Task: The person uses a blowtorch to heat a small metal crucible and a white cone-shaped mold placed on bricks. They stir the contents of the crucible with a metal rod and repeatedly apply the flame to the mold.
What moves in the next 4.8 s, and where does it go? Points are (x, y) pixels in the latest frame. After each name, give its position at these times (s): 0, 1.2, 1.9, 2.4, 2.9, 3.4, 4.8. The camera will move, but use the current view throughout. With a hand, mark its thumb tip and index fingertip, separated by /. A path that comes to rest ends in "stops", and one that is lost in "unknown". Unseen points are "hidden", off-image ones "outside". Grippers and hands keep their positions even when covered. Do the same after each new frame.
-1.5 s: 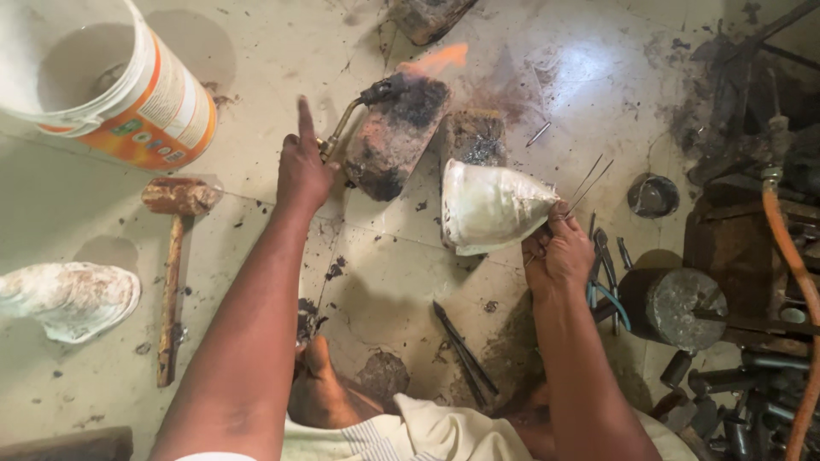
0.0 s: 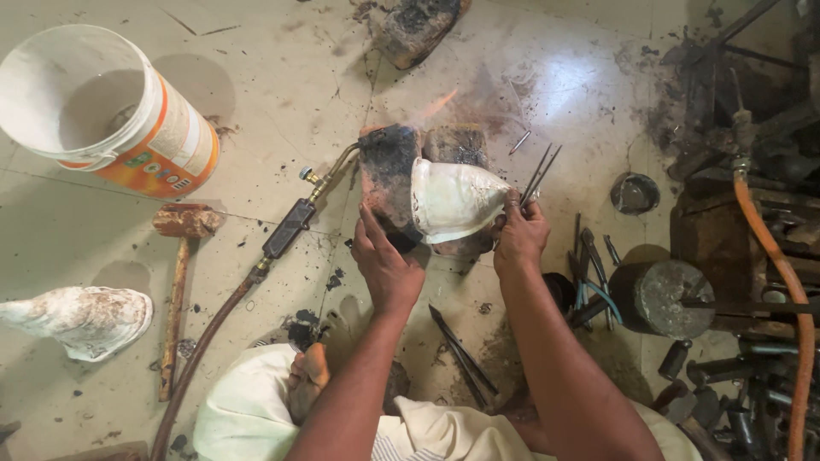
white cone-shaped mold: (455, 200) (450, 197) (449, 197) (485, 198) (487, 211) (451, 204) (448, 206)
charred red brick: (389, 182) (389, 187) (389, 186) (399, 188) (396, 180) (388, 215) (385, 231)
long metal tweezers: (537, 179) (517, 164) (518, 159) (551, 148) (560, 163) (518, 153) (531, 342)
left hand: (408, 257)/(358, 208) (407, 236)/(352, 198) (384, 204)/(347, 194) (391, 227)/(364, 204) (437, 221)/(357, 189) (436, 260)/(351, 236) (310, 224)/(295, 209)
right hand: (511, 193)/(508, 197) (486, 187)/(495, 184) (485, 180)/(499, 177) (526, 178)/(533, 173) (536, 186)/(538, 185) (490, 178)/(495, 179) (539, 366)/(540, 353)

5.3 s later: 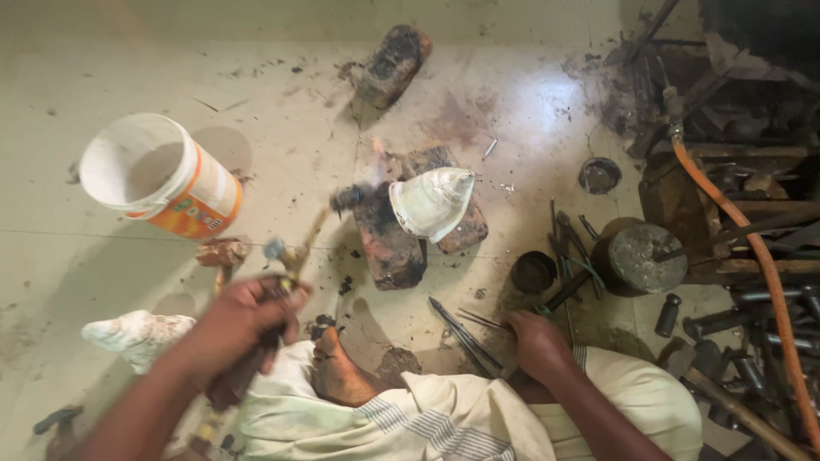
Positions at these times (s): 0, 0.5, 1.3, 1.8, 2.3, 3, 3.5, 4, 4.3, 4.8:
brass gas blowtorch: (272, 314) (349, 338) (356, 340) (359, 340) (349, 350) stops
left hand: (301, 297)/(303, 304) (370, 351)/(365, 342) (375, 359)/(368, 353) (378, 354)/(371, 350) (372, 352)/(367, 352) (370, 355)/(370, 350) (368, 359)/(366, 362) stops
right hand: (513, 333)/(508, 321) (396, 334)/(388, 315) (344, 316)/(345, 287) (344, 316)/(353, 307) (334, 330)/(337, 314) (346, 337)/(336, 317) (353, 332)/(352, 303) (345, 318)/(353, 306) stops

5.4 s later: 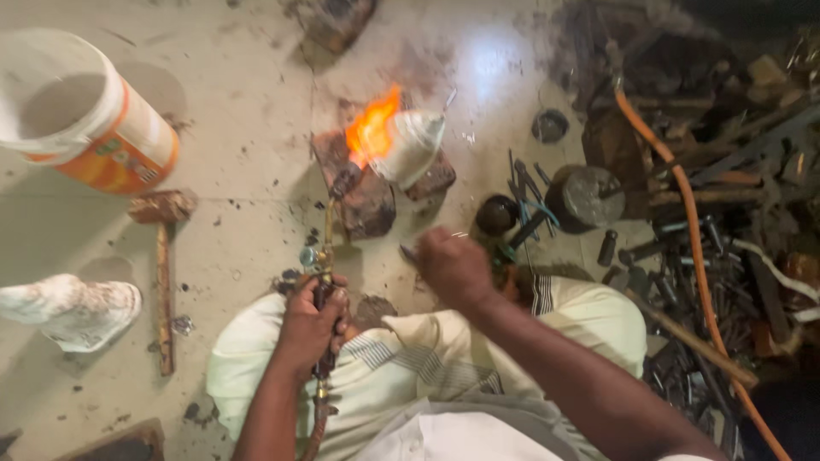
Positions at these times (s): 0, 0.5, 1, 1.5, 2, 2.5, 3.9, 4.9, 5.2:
long metal tweezers: (444, 249) (441, 246) (516, 195) (490, 217) (492, 215) hidden (506, 212) (498, 217) (503, 213)
small black metal cup: (497, 215) (497, 215) (497, 215) (472, 219) stops
right hand: (423, 249)/(432, 252) (453, 257)/(449, 252) (521, 220)/(519, 207) (499, 222)/(491, 221) (500, 219)/(496, 223) (498, 213)/(497, 217) (509, 224)/(505, 217) (497, 227)/(493, 223) (511, 227)/(508, 217)

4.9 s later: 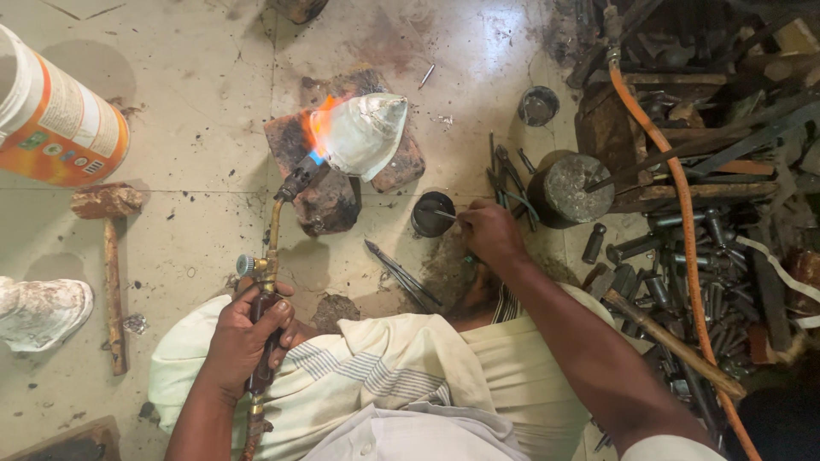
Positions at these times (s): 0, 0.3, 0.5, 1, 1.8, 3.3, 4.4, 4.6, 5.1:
long metal tweezers: (456, 218) (461, 215) (465, 225) (438, 200) (452, 225) (467, 221) (466, 219) (468, 217) (359, 145)
right hand: (463, 225)/(459, 219) (476, 226)/(474, 214) (479, 234)/(479, 223) (461, 214)/(458, 200) (463, 228)/(458, 225) (487, 229)/(487, 226) (483, 225)/(483, 214) (491, 225)/(491, 213) (376, 153)/(373, 144)

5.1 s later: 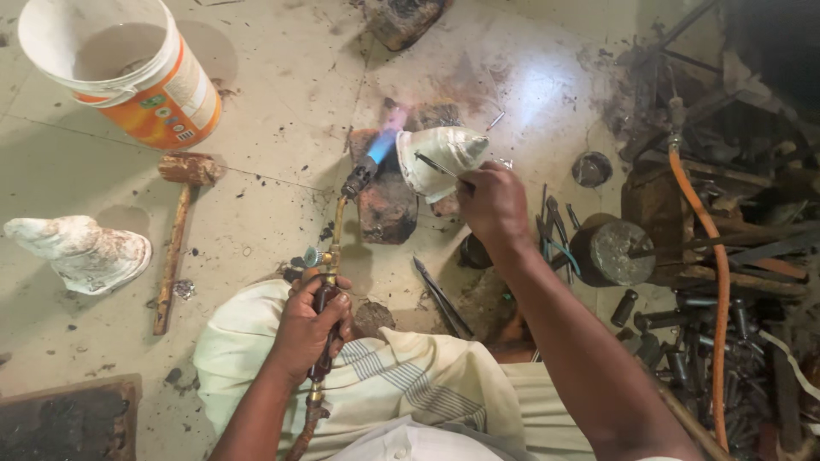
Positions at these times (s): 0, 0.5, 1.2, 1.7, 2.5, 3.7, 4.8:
long metal tweezers: (445, 173) (425, 167) (512, 215) (494, 264) (497, 252) (499, 251) (506, 245)
right hand: (460, 183)/(458, 175) (443, 176)/(441, 178) (527, 236)/(533, 225) (509, 269)/(502, 263) (510, 261)/(509, 263) (509, 262)/(507, 261) (518, 251)/(517, 244)

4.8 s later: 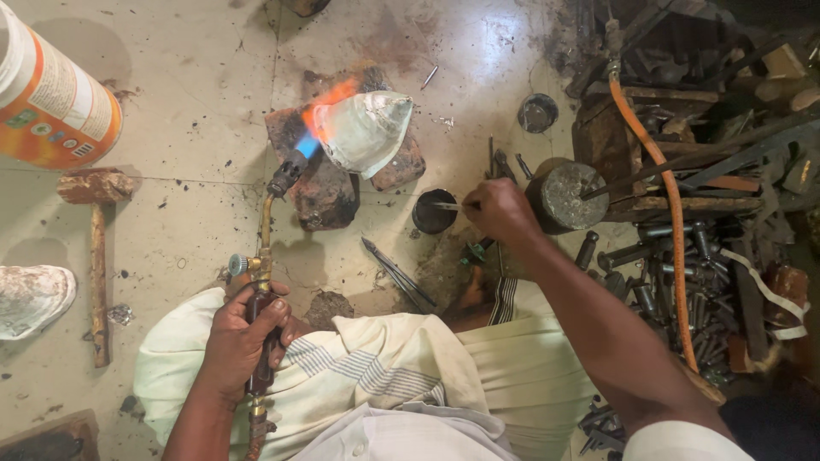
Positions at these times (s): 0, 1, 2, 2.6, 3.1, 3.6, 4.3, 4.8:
long metal tweezers: (455, 206) (356, 143) (357, 143) (466, 182) (470, 209) (476, 179) (462, 217) (435, 222)
left hand: (284, 303)/(287, 294) (276, 293)/(278, 280) (282, 291)/(287, 284) (292, 302)/(296, 296) (289, 293)/(294, 284) (283, 301)/(287, 291) stops
right hand: (467, 210)/(466, 203) (386, 157)/(379, 152) (376, 154)/(376, 150) (483, 203)/(487, 190) (485, 227)/(488, 216) (466, 201)/(481, 184) (477, 233)/(477, 221) (452, 238)/(453, 240)

